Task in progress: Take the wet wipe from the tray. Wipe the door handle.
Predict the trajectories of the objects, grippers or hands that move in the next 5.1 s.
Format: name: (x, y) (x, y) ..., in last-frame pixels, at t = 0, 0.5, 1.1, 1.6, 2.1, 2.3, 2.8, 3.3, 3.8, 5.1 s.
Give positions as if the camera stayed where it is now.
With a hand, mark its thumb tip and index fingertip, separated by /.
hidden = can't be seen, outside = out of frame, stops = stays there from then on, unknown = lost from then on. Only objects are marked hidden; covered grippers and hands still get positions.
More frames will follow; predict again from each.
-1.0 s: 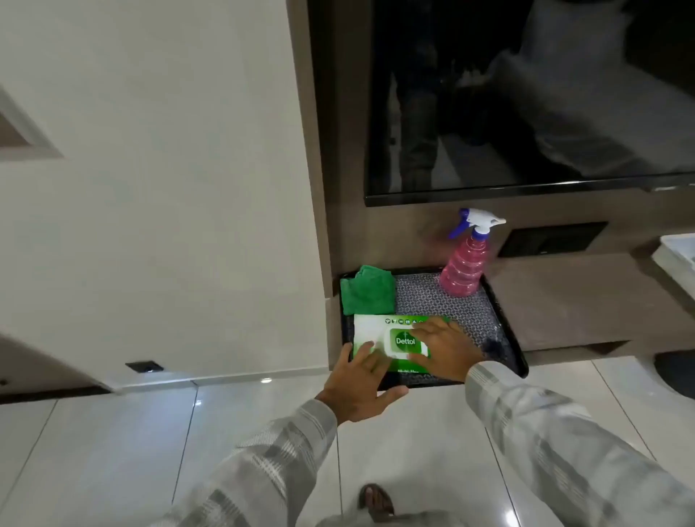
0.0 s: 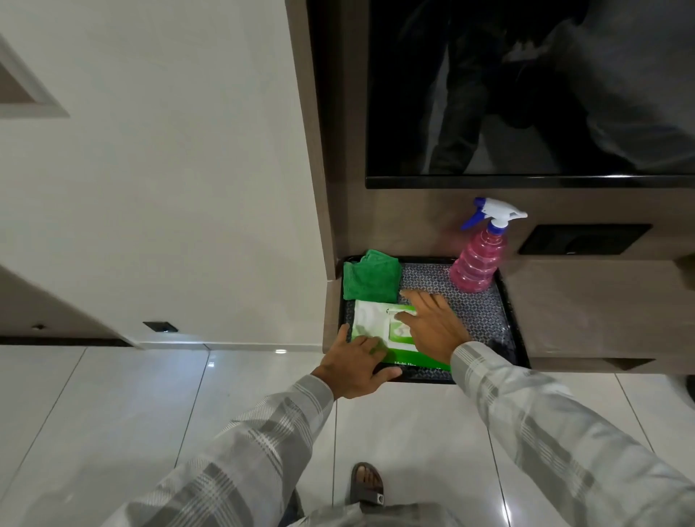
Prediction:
white wet wipe: hidden hidden (407, 343) (403, 346) (206, 322) (90, 318) outside outside outside outside
left hand: (395, 367)/(384, 346) (393, 371)/(387, 348) (388, 361)/(376, 346) (368, 355)/(384, 333) (200, 336)/(199, 330) (77, 324)/(65, 324) outside outside outside outside
right hand: (418, 331)/(405, 321) (411, 335)/(402, 324) (411, 346)/(412, 341) (405, 347)/(406, 342) (209, 322)/(210, 317) (99, 310)/(105, 310) outside outside outside outside

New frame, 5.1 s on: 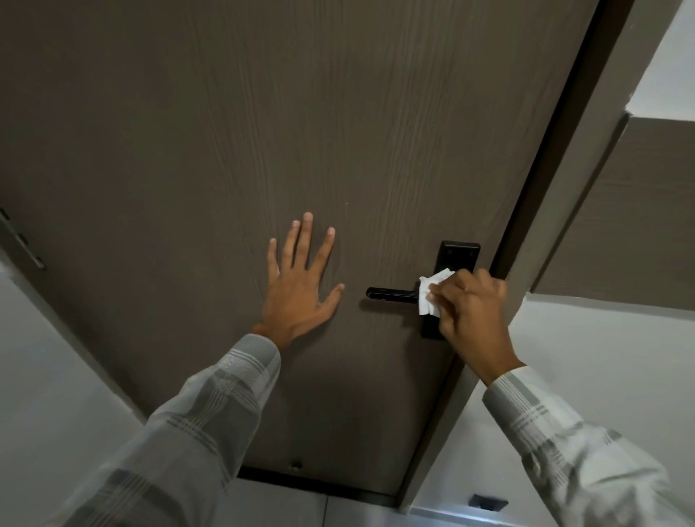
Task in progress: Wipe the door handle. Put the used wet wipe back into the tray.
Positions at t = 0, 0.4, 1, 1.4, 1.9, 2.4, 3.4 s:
white wet wipe: (432, 292) (367, 285) (456, 305) (447, 291) (414, 291) (679, 449) outside
left hand: (342, 284)/(325, 229) (342, 281)/(325, 229) (346, 279)/(326, 229) (345, 283)/(326, 230) (352, 317)/(338, 269) (661, 419)/(653, 435) outside
right hand: (436, 305)/(436, 293) (374, 321)/(367, 295) (462, 306)/(461, 309) (442, 311)/(445, 285) (431, 327)/(421, 296) (688, 449)/(671, 434) outside

